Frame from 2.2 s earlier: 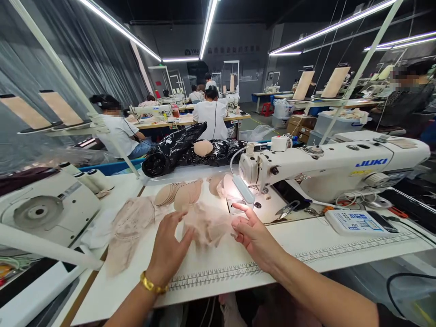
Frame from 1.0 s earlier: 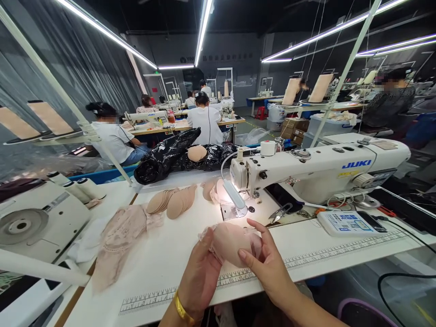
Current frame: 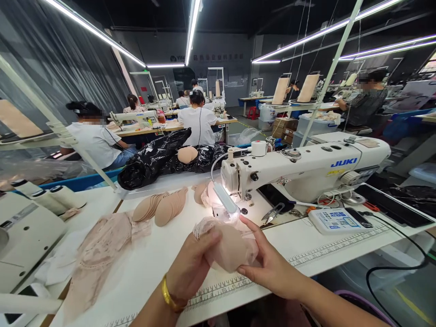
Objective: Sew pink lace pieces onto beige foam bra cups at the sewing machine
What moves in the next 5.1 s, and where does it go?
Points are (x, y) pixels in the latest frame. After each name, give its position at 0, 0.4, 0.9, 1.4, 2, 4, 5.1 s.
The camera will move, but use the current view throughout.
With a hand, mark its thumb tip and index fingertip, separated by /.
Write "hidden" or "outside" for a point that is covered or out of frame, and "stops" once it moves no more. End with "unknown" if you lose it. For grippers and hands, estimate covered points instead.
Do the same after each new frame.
beige foam bra cup with pink lace: (228, 245) (240, 263) (240, 254) (237, 247) (234, 240) (237, 226) (232, 223)
left hand: (225, 237)/(232, 232) (225, 256)/(226, 260) (228, 245)/(225, 249) (226, 241)/(223, 243) (220, 234)/(221, 239) (225, 215)/(230, 223) (217, 228)/(230, 226)
right hand: (240, 266)/(241, 217) (239, 222)/(241, 228) (245, 217)/(240, 224) (246, 215)/(235, 219) (246, 215)/(236, 220) (248, 211)/(243, 212) (245, 220)/(241, 225)

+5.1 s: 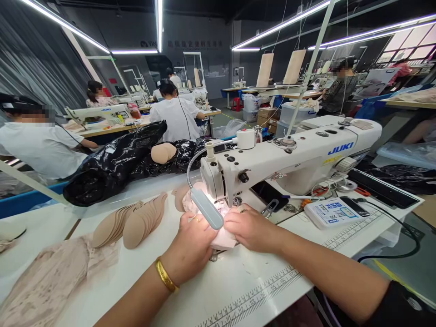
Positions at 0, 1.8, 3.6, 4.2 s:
beige foam bra cup with pink lace: (221, 234) (225, 230) (203, 190) (183, 241)
left hand: (203, 244)/(219, 239) (206, 235)/(218, 234) (205, 177)/(201, 177) (207, 242)/(208, 254)
right hand: (237, 228)/(233, 234) (240, 213)/(234, 217) (237, 226)/(239, 230) (239, 226)/(237, 231)

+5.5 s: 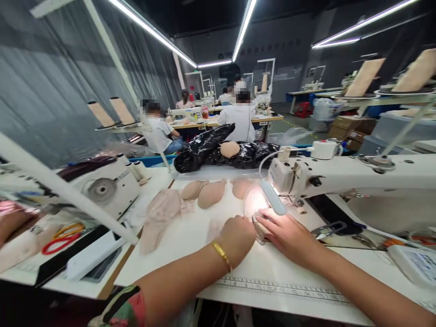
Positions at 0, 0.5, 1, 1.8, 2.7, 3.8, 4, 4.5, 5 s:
pink lace piece: hidden hidden hidden (147, 177) (233, 257) (251, 248) (252, 260) (241, 271) (244, 278)
left hand: (248, 237)/(252, 240) (169, 255)/(173, 250) (143, 184)/(149, 186) (140, 174)/(145, 180) (259, 260)/(253, 279) (222, 248)/(215, 252) (233, 250)/(234, 232) (226, 248)/(220, 251) (240, 246)/(237, 245)

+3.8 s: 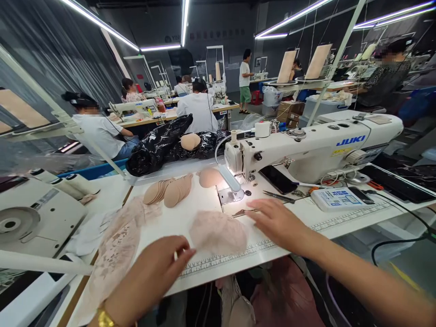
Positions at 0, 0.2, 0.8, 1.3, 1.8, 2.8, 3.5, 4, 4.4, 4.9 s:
pink lace piece: (218, 233) (220, 243) (211, 256) (210, 261) (220, 248) (219, 229) (197, 207) (200, 204) (200, 204) (206, 195)
beige foam bra cup: hidden hidden hidden hidden (147, 197) (206, 213) (227, 207) (232, 204) stops
left hand: (190, 243)/(185, 249) (202, 240)/(203, 223) (194, 241)/(189, 246) (203, 234)/(204, 234) (161, 189)/(157, 189) (207, 215)/(200, 218) (224, 213)/(222, 218) (230, 208)/(232, 211) (229, 208)/(235, 208) (232, 199)/(235, 202)
right hand: (257, 221)/(249, 216) (222, 298)/(215, 278) (216, 244)/(215, 238) (213, 229)/(220, 232) (219, 211)/(226, 219) (232, 208)/(227, 210) (239, 204)/(235, 212) (244, 206)/(237, 213) (243, 206)/(237, 210) (245, 200)/(241, 203)

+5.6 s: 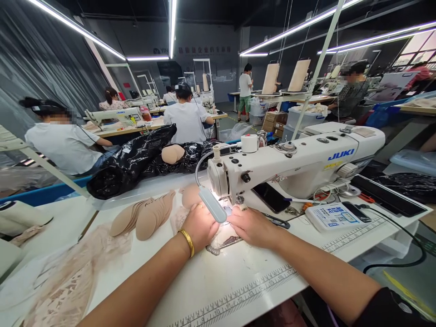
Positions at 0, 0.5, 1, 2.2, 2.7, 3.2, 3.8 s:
pink lace piece: (187, 220) (177, 253) (203, 297) (215, 294) outside (236, 271) (234, 256)
beige foam bra cup: (222, 232) (196, 248) (203, 322) (215, 297) (235, 290) (228, 245) (229, 236)
left hand: (218, 220)/(219, 223) (215, 287)/(218, 264) (182, 279)/(195, 267) (198, 268)/(207, 259) outside (213, 268)/(211, 274) (215, 257)/(214, 261)
right hand: (237, 224)/(234, 228) (210, 244)/(210, 222) (219, 311)/(223, 245) (229, 280)/(232, 236) (237, 255)/(223, 258) (239, 225)/(238, 237) (237, 219)/(228, 227)

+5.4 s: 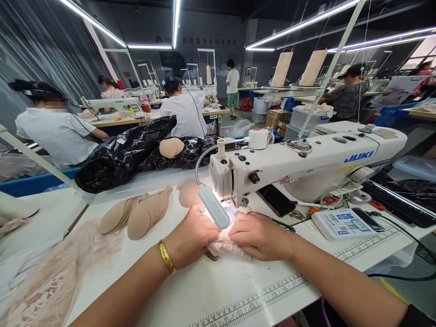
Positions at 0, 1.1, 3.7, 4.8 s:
pink lace piece: (227, 241) (228, 229) (229, 227) (232, 231)
left hand: (206, 234)/(207, 244) (216, 226)/(222, 236) (210, 231)/(219, 236) (217, 242)/(225, 242)
right hand: (242, 238)/(246, 247) (244, 218)/(235, 218) (245, 212)/(245, 221) (244, 217)/(237, 219)

